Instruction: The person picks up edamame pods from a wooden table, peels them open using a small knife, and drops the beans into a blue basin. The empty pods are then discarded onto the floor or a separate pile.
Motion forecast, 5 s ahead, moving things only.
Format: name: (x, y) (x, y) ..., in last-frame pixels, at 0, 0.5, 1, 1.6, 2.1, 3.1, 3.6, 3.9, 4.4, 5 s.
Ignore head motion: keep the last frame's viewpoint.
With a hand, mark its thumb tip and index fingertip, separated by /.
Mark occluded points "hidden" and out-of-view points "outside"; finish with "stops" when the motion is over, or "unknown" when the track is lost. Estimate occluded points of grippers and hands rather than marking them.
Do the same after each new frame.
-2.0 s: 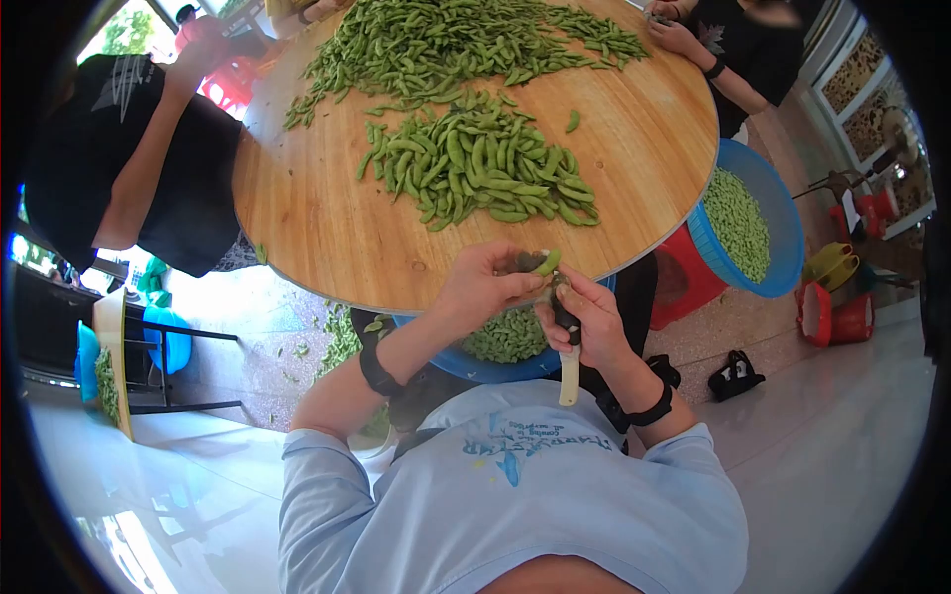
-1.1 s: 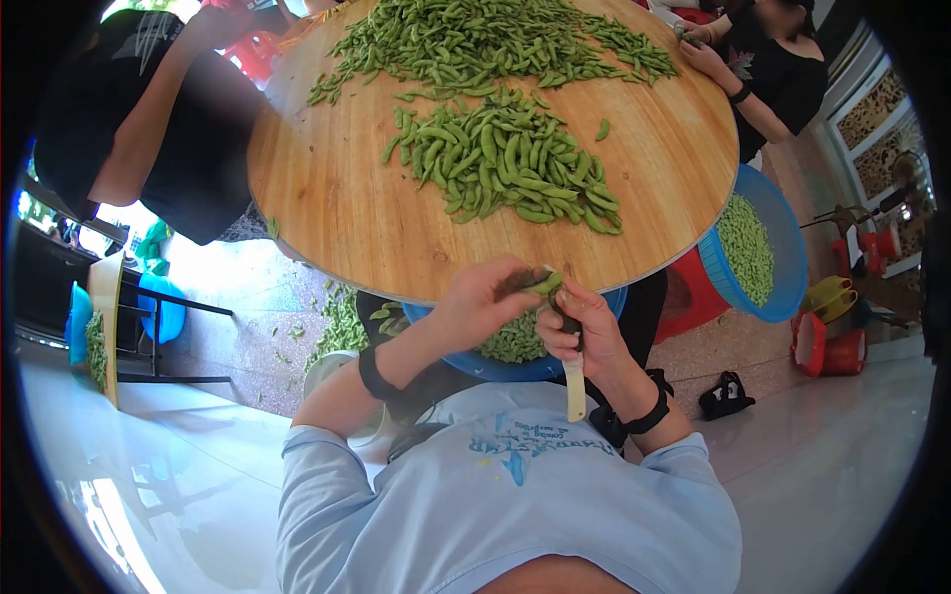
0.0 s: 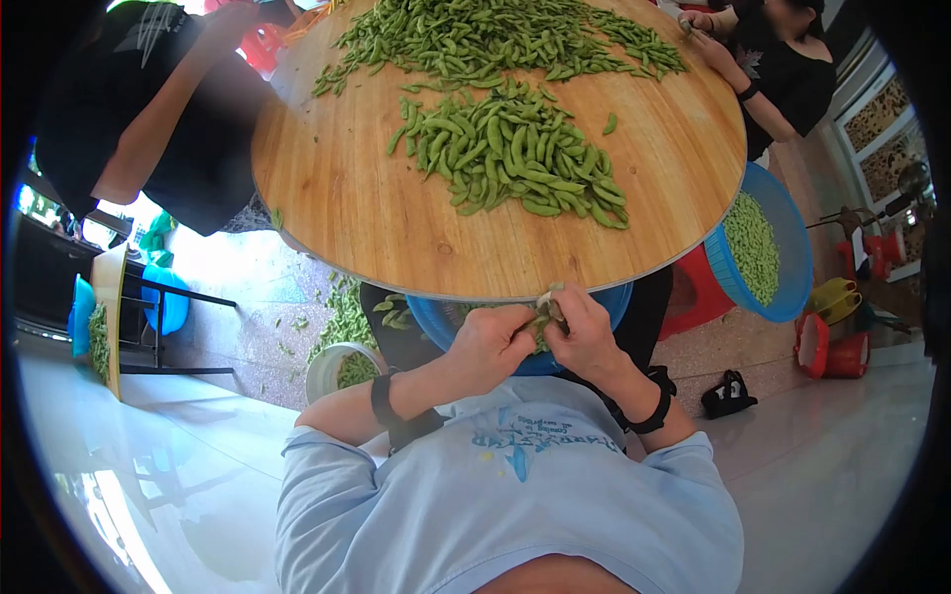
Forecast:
small knife with cream handle: (559, 318) (552, 323) (551, 315) (536, 323) (524, 327) (581, 347) (568, 347) (569, 348) stops
green edamame pod: hidden hidden hidden hidden hidden hidden (547, 263) (545, 266) (551, 278) (543, 282)
left hand: (530, 331)/(529, 329) (481, 293)/(491, 277) (501, 282)/(507, 264) (504, 321)/(511, 315) (496, 345)/(499, 329) (509, 207)/(522, 193) (534, 276)/(533, 269) (535, 280)/(535, 271) (532, 281)/(534, 278) (527, 289)/(531, 296)
right hand: (553, 324)/(552, 302) (551, 329)/(549, 310) (546, 319)/(545, 308) (528, 328)/(531, 316) (512, 336)/(514, 326) (564, 312)/(545, 293) (564, 289)/(537, 258) (563, 294)/(537, 263) (568, 294)/(548, 285) (559, 295)/(536, 279)

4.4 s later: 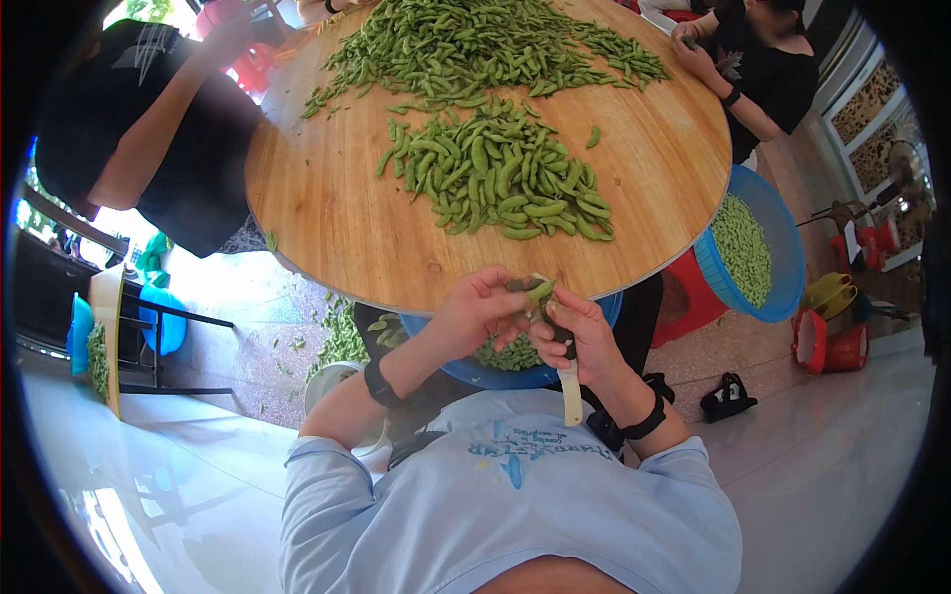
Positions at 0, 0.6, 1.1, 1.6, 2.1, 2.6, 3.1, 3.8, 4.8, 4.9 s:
small knife with cream handle: (568, 367) (563, 365) (548, 319) (528, 347) (530, 338) (566, 329) (583, 343) (564, 355) (568, 368) (562, 369)
green edamame pod: (536, 293) (529, 297) (532, 311) (515, 340) hidden hidden hidden hidden hidden hidden
green edamame pod: hidden hidden hidden hidden hidden hidden (566, 249) (542, 282) (536, 291) (536, 289)
left hand: (518, 296)/(520, 293) (514, 304)/(518, 311) (517, 333)/(511, 330) (508, 344)/(515, 324) (477, 342)/(477, 329) (526, 233)/(535, 223) (549, 266)/(552, 252) (529, 295)/(530, 283) (522, 303)/(526, 300) (520, 293)/(526, 300)
right hand: (554, 307)/(534, 299) (545, 309)/(523, 294) (533, 319)/(537, 286) (524, 343)/(519, 331) (528, 340)/(523, 324) (547, 328)/(547, 307) (584, 289)/(568, 258) (554, 304)/(534, 275) (556, 305)/(534, 305) (556, 307)/(534, 305)

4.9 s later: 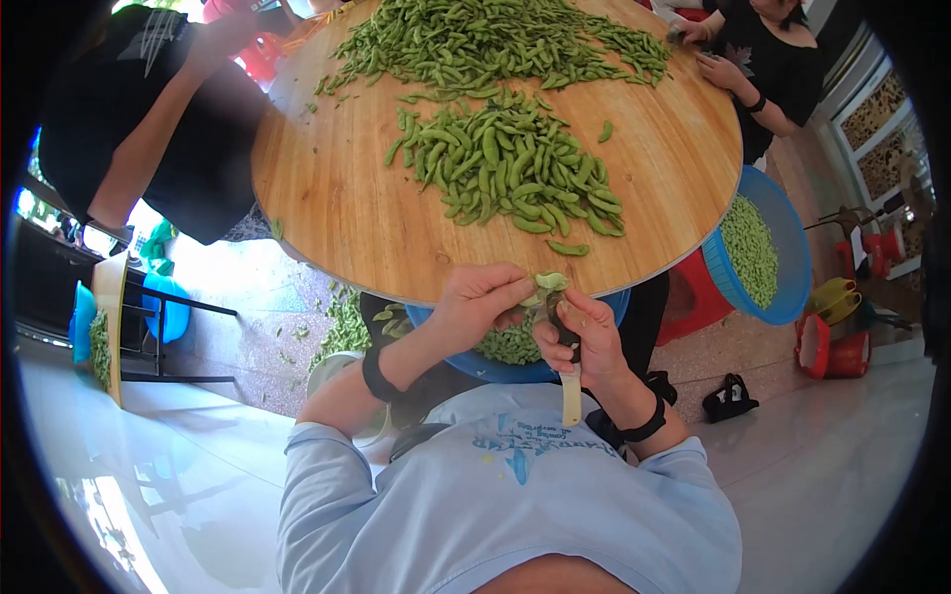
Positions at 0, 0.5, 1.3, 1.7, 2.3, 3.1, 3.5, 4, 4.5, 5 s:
small knife with cream handle: (571, 365) (565, 312) (573, 323) (548, 349) (601, 344) (574, 355) (572, 334) (576, 358) (568, 366) (564, 368)
green edamame pod: (547, 284) (534, 307) (535, 325) hidden hidden hidden hidden hidden hidden hidden
green edamame pod: (568, 248) (568, 248) (568, 248) (568, 248) (576, 255) (548, 292) (550, 312) (540, 299) (536, 307) (527, 317)
left hand: (530, 287)/(536, 294) (521, 321)/(521, 314) (524, 348)/(530, 316) (439, 336)/(440, 326) (570, 256)/(570, 245) (542, 298)/(545, 284) (541, 309)/(545, 309) (527, 314)/(536, 288) (527, 323)/(528, 312) (515, 320)/(519, 309)
right hand: (566, 302)/(544, 300) (543, 308)/(553, 282) (556, 324)/(561, 313) (542, 346)/(541, 331) (600, 298)/(591, 275) (565, 315)/(547, 281) (555, 324)/(555, 295) (559, 313)/(547, 303) (554, 324)/(532, 292) (542, 329)/(523, 302)

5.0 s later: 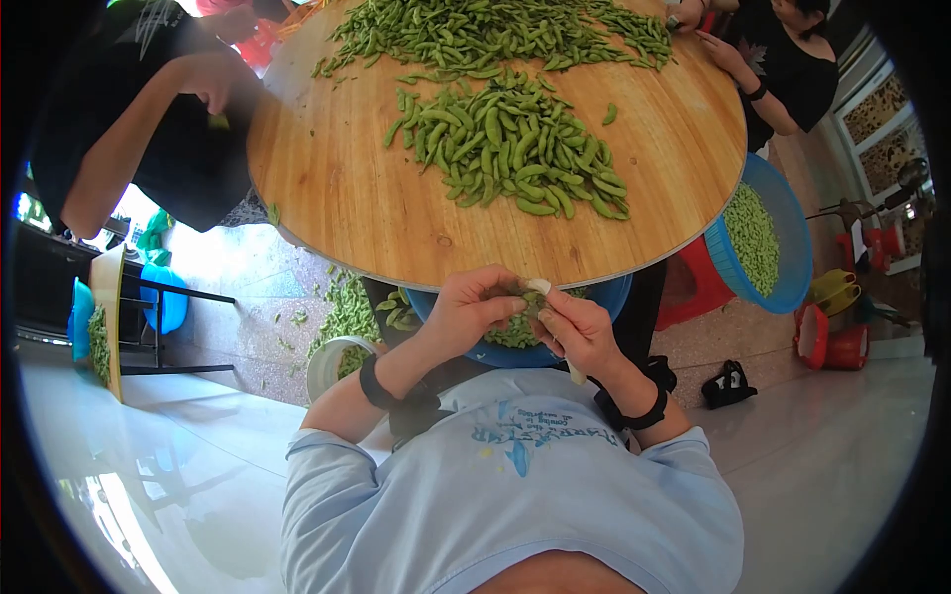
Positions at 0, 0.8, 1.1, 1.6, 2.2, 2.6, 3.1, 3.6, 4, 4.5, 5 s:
small knife with cream handle: (569, 353) (560, 315) (553, 335) (540, 351) (551, 345) (606, 306) (586, 332) (586, 340) (589, 350) (583, 357) (578, 325)
green edamame pod: hidden hidden hidden hidden hidden hidden (569, 248) (564, 262) (562, 280) stops
left hand: (519, 304)/(524, 293) (478, 318)/(478, 303) (399, 326)/(400, 319) (487, 368)/(471, 357) (518, 152)/(509, 143) (534, 159)/(530, 149) (555, 256)/(555, 253) (550, 273)/(547, 269) (540, 273)/(543, 276) (542, 299)/(541, 283) (538, 290)/(538, 283)
right hand: (547, 314)/(527, 285) (545, 319)/(542, 300) (559, 337)/(557, 328) (553, 357)/(553, 349) (547, 355)/(544, 342) (602, 263)/(587, 225) (585, 280)/(560, 246) (582, 290)/(556, 263) (585, 291)/(556, 278) (574, 292)/(554, 288) (556, 291)/(555, 261)

